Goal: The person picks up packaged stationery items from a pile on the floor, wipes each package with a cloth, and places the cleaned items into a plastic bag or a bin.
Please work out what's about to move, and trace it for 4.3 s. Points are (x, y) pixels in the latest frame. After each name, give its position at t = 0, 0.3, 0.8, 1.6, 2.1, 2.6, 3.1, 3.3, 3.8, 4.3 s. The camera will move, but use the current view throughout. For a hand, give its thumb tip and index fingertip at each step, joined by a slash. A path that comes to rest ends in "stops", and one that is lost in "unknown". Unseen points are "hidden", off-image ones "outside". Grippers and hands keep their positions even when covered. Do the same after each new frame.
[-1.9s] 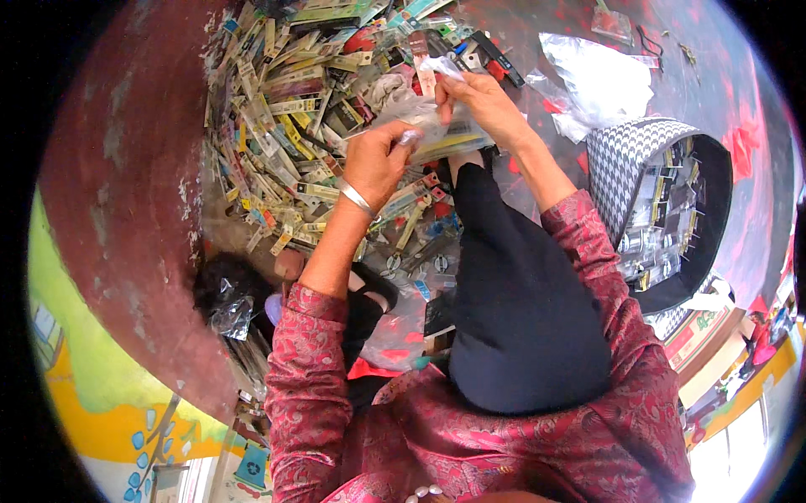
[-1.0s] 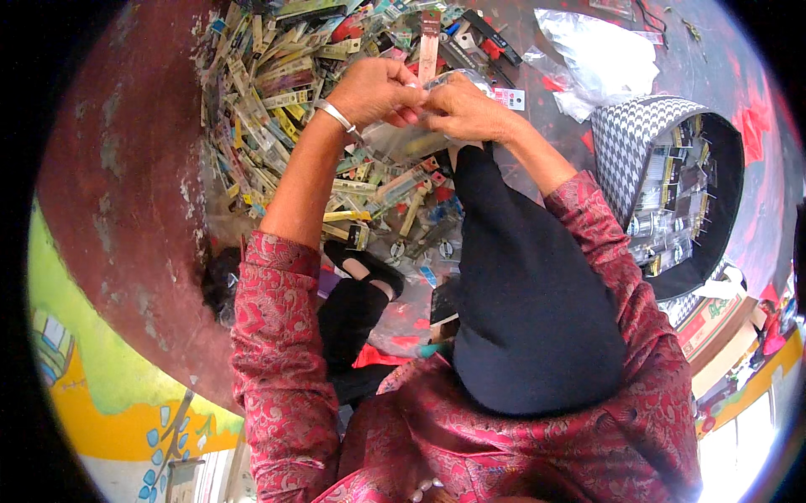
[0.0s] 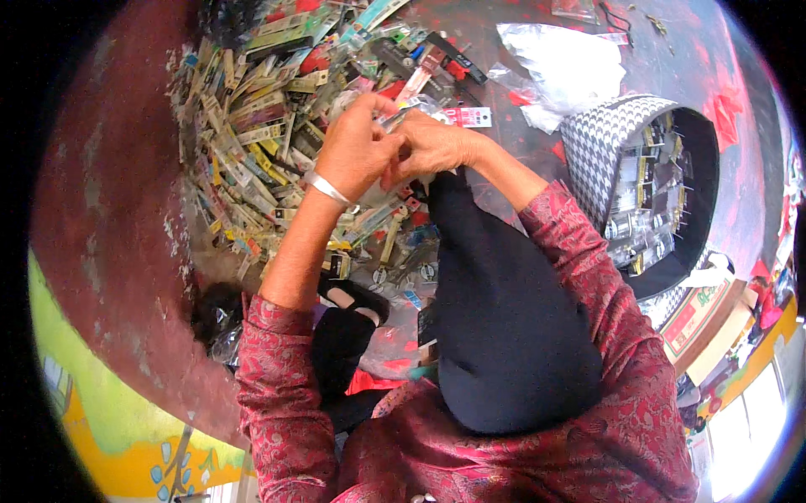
clear plastic bag of packaged refills: (397, 126) (366, 153) (387, 157) (397, 152) (384, 150) (387, 142) (398, 156) (396, 157) (391, 154) (394, 149)
left hand: (399, 137)/(392, 117) (328, 99)/(323, 67) (355, 137)/(362, 124) (392, 138)/(382, 127) (375, 131)/(375, 145) (402, 146)/(395, 139) (391, 141)/(389, 134) (393, 141)/(389, 137) (374, 143)/(375, 139) (362, 148)/(360, 143)
right hand: (393, 176)/(389, 167) (372, 145)/(391, 149) (384, 121)/(383, 134) (375, 118)/(388, 123) (391, 140)/(386, 108) (409, 135)/(391, 127) (417, 139)/(393, 129) (409, 146)/(389, 136) (403, 133)/(401, 129) (423, 149)/(424, 141)

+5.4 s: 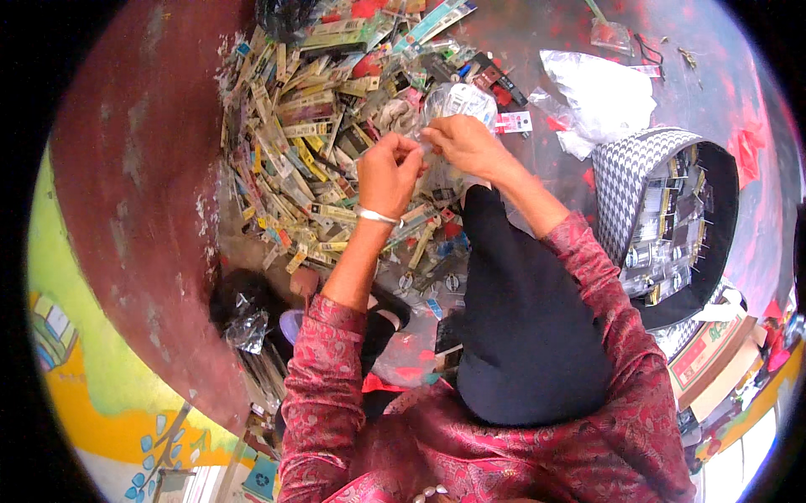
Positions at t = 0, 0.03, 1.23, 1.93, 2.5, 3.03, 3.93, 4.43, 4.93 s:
clear plastic bag of packaged refills: (453, 126) (452, 130) (469, 118) (454, 126) (452, 124) (455, 121) (455, 118) (459, 118) (459, 129)
left hand: (420, 151)/(415, 154) (419, 149)/(414, 152) (434, 136)/(435, 135) (428, 129)/(432, 132) (432, 131)/(434, 134) (434, 130)/(436, 133) (442, 135)/(435, 133) (443, 127)/(441, 124) (447, 136)/(446, 133)
right hand: (428, 142)/(432, 140) (428, 143)/(432, 143) (435, 127)/(436, 120) (442, 134)/(445, 124) (447, 138)/(449, 126) (451, 131)/(449, 123) (456, 127)/(450, 120) (455, 126)/(451, 116) (465, 139)/(453, 131)

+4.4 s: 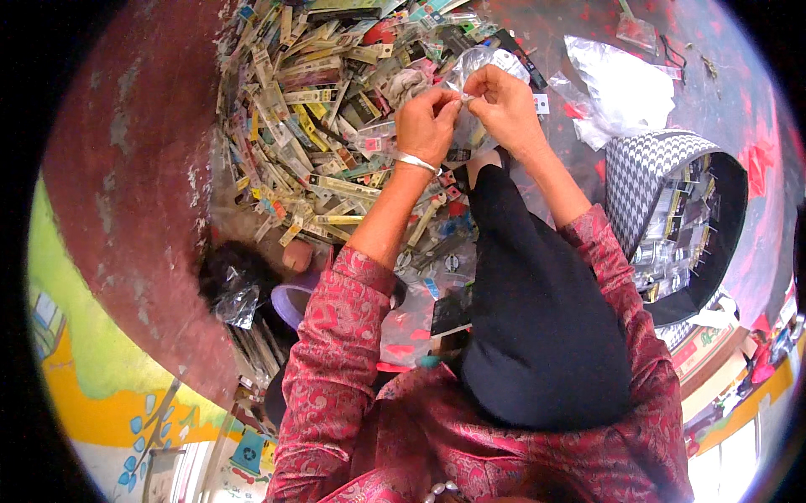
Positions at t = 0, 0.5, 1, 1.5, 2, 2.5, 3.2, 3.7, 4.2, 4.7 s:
clear plastic bag of packaged refills: (476, 94) (474, 105) (476, 105) (477, 99) (475, 98) (467, 103) (464, 101) (461, 97) (674, 318) (656, 351)
left hand: (458, 102)/(456, 99) (460, 112)/(460, 109) (461, 114)/(463, 113) (462, 111)/(456, 108) (456, 111)/(453, 109) (430, 110)/(426, 106) (372, 176)/(367, 154) (337, 300)/(337, 284) (346, 249)/(347, 238) (331, 239)/(336, 226)
right hand: (472, 102)/(467, 91) (482, 116)/(470, 107) (476, 112)/(468, 100) (481, 115)/(482, 106) (475, 112)/(477, 109) (473, 110)/(477, 110) (451, 117)/(453, 113) (529, 139)/(539, 128) (695, 378)/(695, 376) (668, 374)/(670, 371)

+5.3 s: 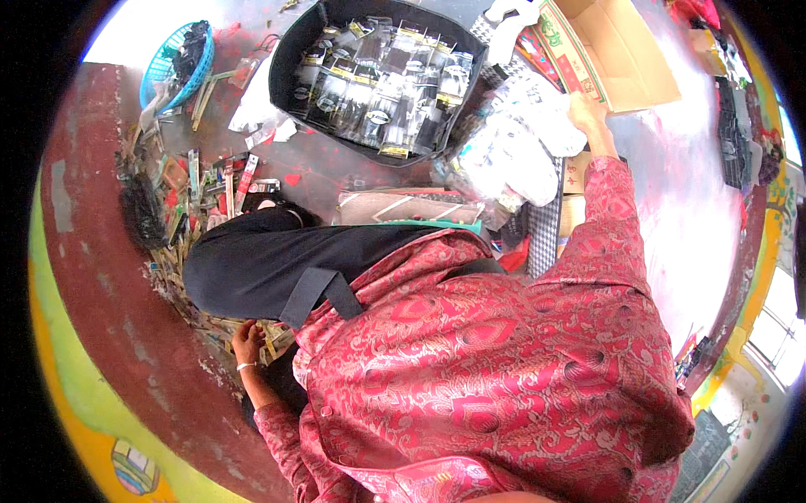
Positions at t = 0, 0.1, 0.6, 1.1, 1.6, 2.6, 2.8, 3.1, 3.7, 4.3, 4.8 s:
clear plastic bag of packaged refills: (549, 116) (549, 113) (522, 113) (522, 113) hidden hidden hidden hidden hidden hidden hidden
off-white wiping cloth: hidden hidden hidden hidden hidden (200, 317) (221, 339) (195, 322) (166, 242) (203, 211) (204, 208)
left hand: (253, 325)/(255, 320) (255, 325)/(256, 321) (263, 329)/(263, 326) (218, 342)/(225, 346) (199, 391)/(208, 382) (213, 355)/(220, 351) (223, 334)/(230, 325) (207, 339)/(209, 335) (243, 321)/(245, 317) (282, 262)/(268, 244) (236, 270)/(227, 258)
right hand: (572, 104)/(573, 103) (569, 103)/(570, 102) (560, 101)/(560, 105) (415, 35)/(415, 17) (139, 231)/(144, 205) (202, 306)/(200, 299) (221, 334)/(227, 325) (194, 305)/(197, 302) (145, 226)/(147, 228) (194, 190)/(196, 192) (197, 189)/(197, 189)

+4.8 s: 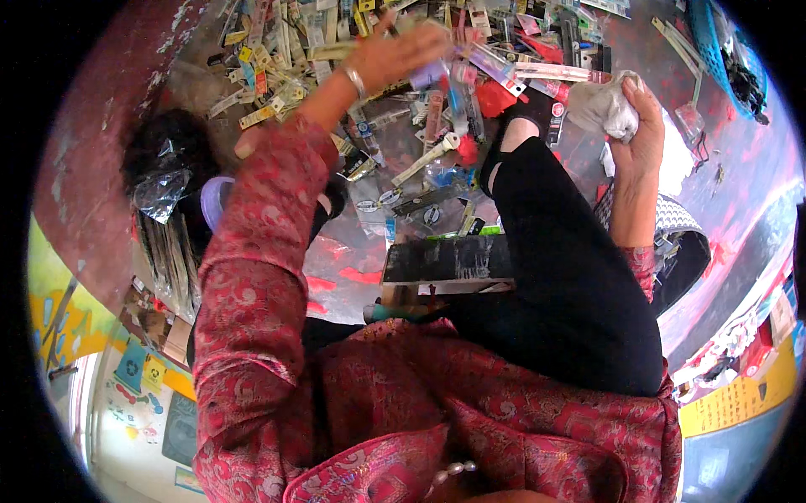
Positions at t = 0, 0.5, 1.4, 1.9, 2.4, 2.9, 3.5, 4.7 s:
off-white wiping cloth: (604, 108) (597, 95) (601, 98) (433, 89) (530, 7) (624, 83) (453, 93) hidden
clear and pale pink refill package: (433, 117) (433, 117) (394, 84) (386, 73) (517, 36) (636, 35) (432, 33) (384, 146)
clear refill package with dark label: hidden hidden hidden hidden hidden hidden (406, 83) (402, 125)
white refill package with dark red end: (554, 72) (554, 72) (554, 72) (554, 72) (554, 72) (554, 72) (554, 72) (534, 62)
left hand: (409, 48)/(437, 36) (391, 84)/(381, 87) (379, 50)/(385, 51) (385, 66)/(397, 63) outside (464, 89)/(445, 96) (389, 27)/(408, 30) (359, 81)/(381, 69)
right hand: (629, 84)/(624, 75) (623, 71)/(619, 65) (645, 76)/(631, 73) (441, 89)/(437, 63) (547, 13)/outside (636, 78)/(632, 58) (446, 88)/(440, 75) (569, 73)/(572, 58)

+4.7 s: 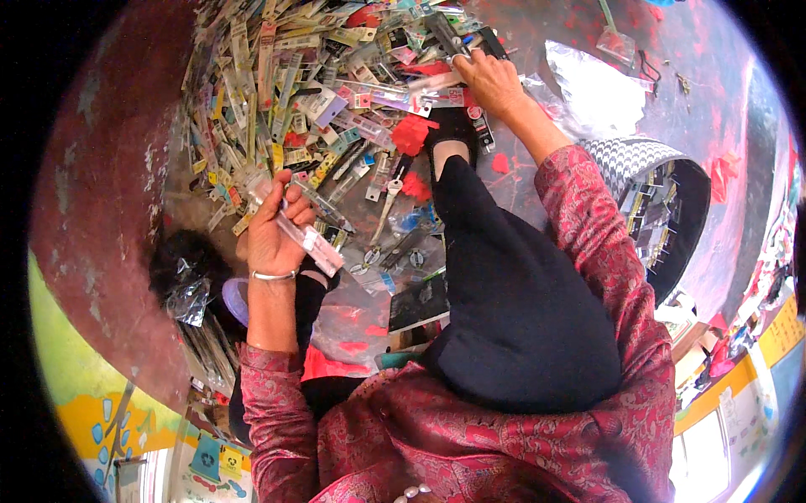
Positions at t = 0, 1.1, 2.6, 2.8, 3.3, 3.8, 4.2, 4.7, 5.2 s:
off-white wiping cloth: hidden hidden hidden hidden (407, 148) (439, 119) (462, 101) (453, 135) (441, 178)
clear and pale pink refill package: (300, 233) (271, 178) (266, 161) hidden hidden hidden hidden hidden hidden
white refill package with dark red end: (437, 82) (304, 231) (321, 225) hidden hidden hidden hidden hidden hidden
bright pink 0.38 refill package: (441, 98) (441, 98) (305, 220) (324, 203) (318, 208) (309, 230) (321, 228) (336, 225) (352, 222)
lilac refill package: (390, 98) (390, 98) (418, 58) (391, 83) (319, 167) (303, 191) (320, 193) (324, 192) (349, 174)
clear refill package with blue tab: hidden hidden hidden hidden hidden (345, 209) (359, 205) (369, 210) (394, 203)
yellowish refill package: hidden hidden (375, 83) (375, 83) (375, 83) (424, 32) (461, 62) (483, 71) (375, 138)
left hand: (274, 188)/(287, 170) (303, 181)/(314, 172) (287, 160)/(301, 167) (314, 144)/(325, 133) (291, 143)/(305, 140) (294, 156)/(304, 150) (307, 149)/(315, 149) (318, 156)/(330, 149) (339, 136)/(357, 118)
right hand: (468, 74)/(462, 60) (488, 92)/(489, 86) (428, 63)/(429, 67) (407, 96)/(404, 98) (367, 114)/(391, 119) (441, 63)/(449, 57) (456, 75)/(458, 86) (475, 88)/(476, 95) (385, 157)/(400, 158)

